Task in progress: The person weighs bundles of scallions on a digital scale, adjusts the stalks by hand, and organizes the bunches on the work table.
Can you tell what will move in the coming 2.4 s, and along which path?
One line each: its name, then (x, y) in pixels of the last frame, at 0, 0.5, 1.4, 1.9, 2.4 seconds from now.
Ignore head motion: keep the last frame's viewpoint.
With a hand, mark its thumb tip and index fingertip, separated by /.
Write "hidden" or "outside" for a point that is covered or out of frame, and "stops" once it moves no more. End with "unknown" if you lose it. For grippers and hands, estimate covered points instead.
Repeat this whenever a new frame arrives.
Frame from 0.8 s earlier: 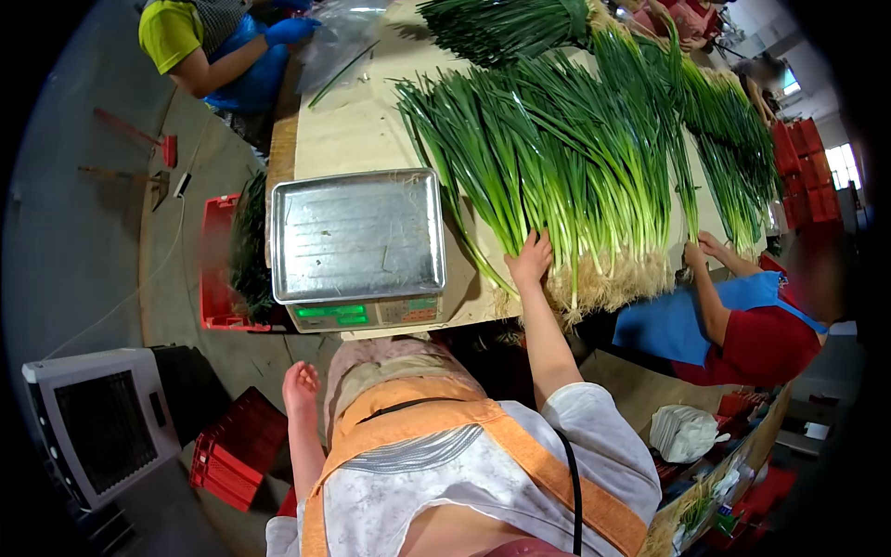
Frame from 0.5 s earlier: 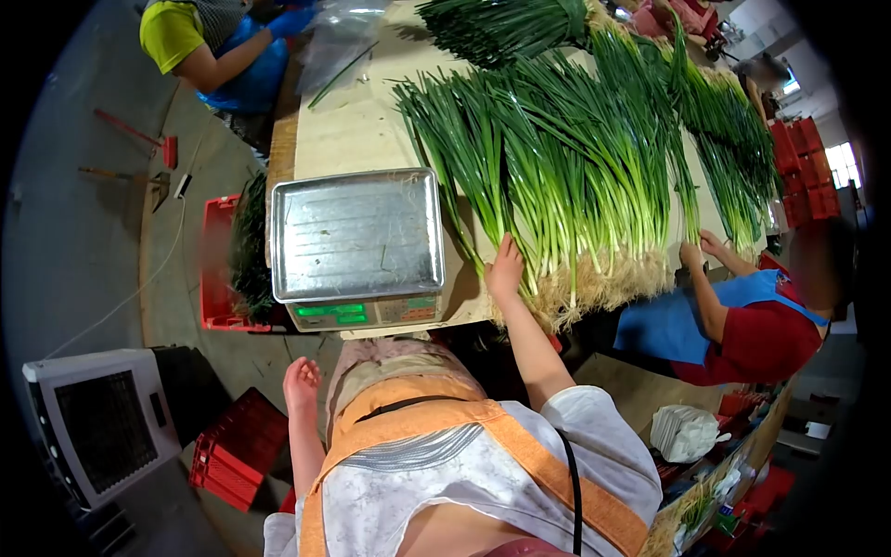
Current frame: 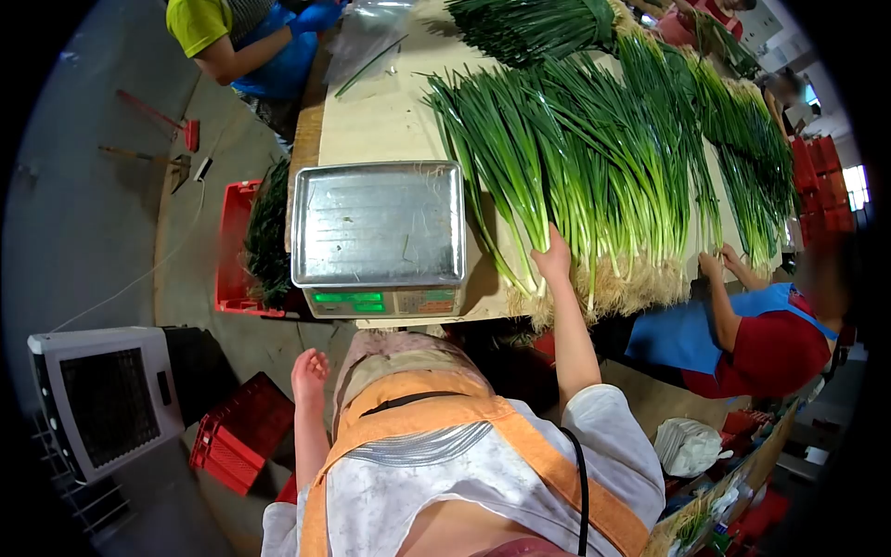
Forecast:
bunch of green scallions: (518, 188) (509, 185) (520, 207) (370, 204) (344, 236)
left hand: (307, 353)/(312, 351) (308, 353)/(314, 350) (318, 344)/(322, 342) (393, 279)/(409, 251) (390, 259)/(389, 222)
right hand: (528, 255)/(550, 223) (518, 262)/(534, 238) (518, 273)/(536, 245) (437, 271)/(431, 225) (503, 230)/(513, 217)

